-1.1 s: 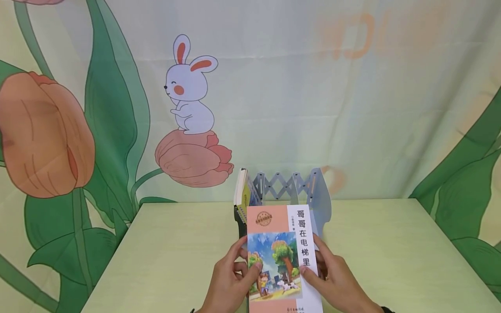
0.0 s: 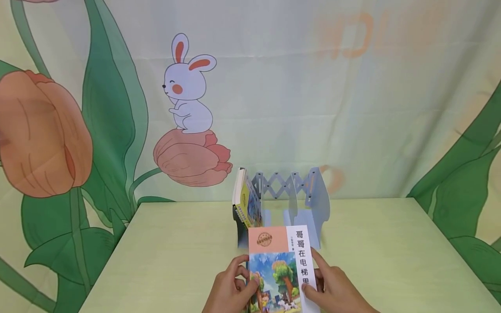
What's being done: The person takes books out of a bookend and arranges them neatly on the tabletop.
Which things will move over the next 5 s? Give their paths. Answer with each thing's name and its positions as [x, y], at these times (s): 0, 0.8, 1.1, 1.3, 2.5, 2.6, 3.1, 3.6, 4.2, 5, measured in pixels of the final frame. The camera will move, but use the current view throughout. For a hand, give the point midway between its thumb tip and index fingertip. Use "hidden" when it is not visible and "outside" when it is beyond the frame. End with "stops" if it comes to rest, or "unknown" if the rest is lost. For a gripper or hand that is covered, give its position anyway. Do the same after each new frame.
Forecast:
pink and white illustrated book: [282, 276] [282, 284] [281, 287] [282, 288] [281, 293] stops
left hand: [250, 253] [250, 262] [251, 267] [251, 267] [250, 271] [250, 271] [250, 272] [251, 273] [250, 274] [252, 270]
right hand: [290, 252] [290, 261] [289, 263] [289, 265] [288, 270] stops

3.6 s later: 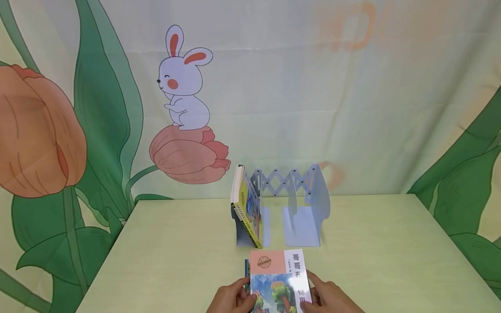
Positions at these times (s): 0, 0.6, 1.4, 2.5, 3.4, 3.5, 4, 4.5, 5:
left hand: [250, 272] [250, 273] [252, 269] [245, 245] [225, 220] [224, 218] [219, 209] [222, 202] [224, 199]
right hand: [287, 271] [287, 267] [284, 268] [283, 264] [284, 260] stops

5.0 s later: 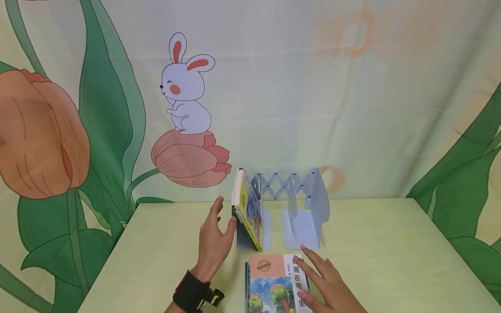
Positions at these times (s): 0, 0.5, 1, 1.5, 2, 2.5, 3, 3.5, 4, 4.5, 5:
left hand: [225, 201] [228, 200] [230, 199] [233, 198] [234, 196] [234, 194] [233, 194] [231, 194] stops

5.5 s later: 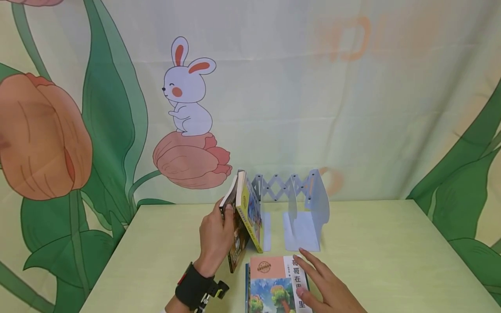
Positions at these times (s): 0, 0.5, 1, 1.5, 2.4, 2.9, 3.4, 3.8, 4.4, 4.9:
dark Sherlock Holmes book: [235, 223] [233, 218] [231, 213] [229, 207] [225, 200] [223, 196] [221, 191] [219, 186] [219, 181] [228, 185]
left hand: [226, 197] [224, 193] [222, 190] [220, 186] [214, 180] [212, 177] [208, 173] [206, 169] [201, 165] [205, 166]
right hand: [283, 258] [282, 254] [280, 252] [280, 251] [280, 247] [280, 247] [280, 246] [279, 245] stops

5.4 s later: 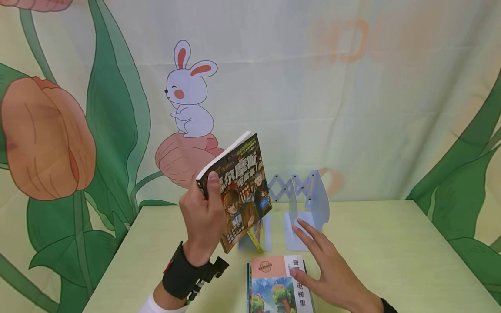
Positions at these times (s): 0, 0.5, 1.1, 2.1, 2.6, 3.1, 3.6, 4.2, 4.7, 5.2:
dark Sherlock Holmes book: [238, 192] [247, 199] [256, 211] [266, 227] [271, 236] [273, 240] [276, 243] stops
left hand: [216, 171] [223, 177] [232, 187] [239, 194] [242, 193] [244, 191] [247, 192] [247, 195] [246, 195] [249, 214]
right hand: [283, 237] [283, 233] [287, 228] [289, 226] [292, 224] [292, 222] [294, 221] [298, 220] [303, 221] [303, 222]

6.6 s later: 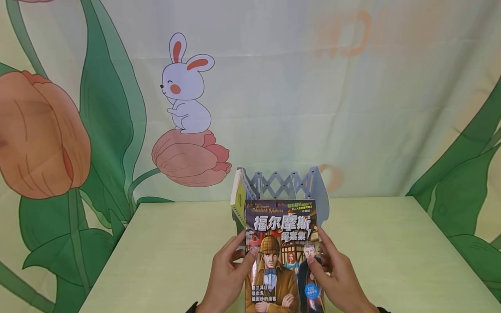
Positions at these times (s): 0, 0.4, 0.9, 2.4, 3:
dark Sherlock Holmes book: [283, 255] [281, 262] [280, 271] [279, 279] [280, 282]
left hand: [248, 228] [247, 233] [245, 242] [248, 251] [248, 255]
right hand: [299, 230] [298, 235] [296, 242] [294, 251] [294, 253]

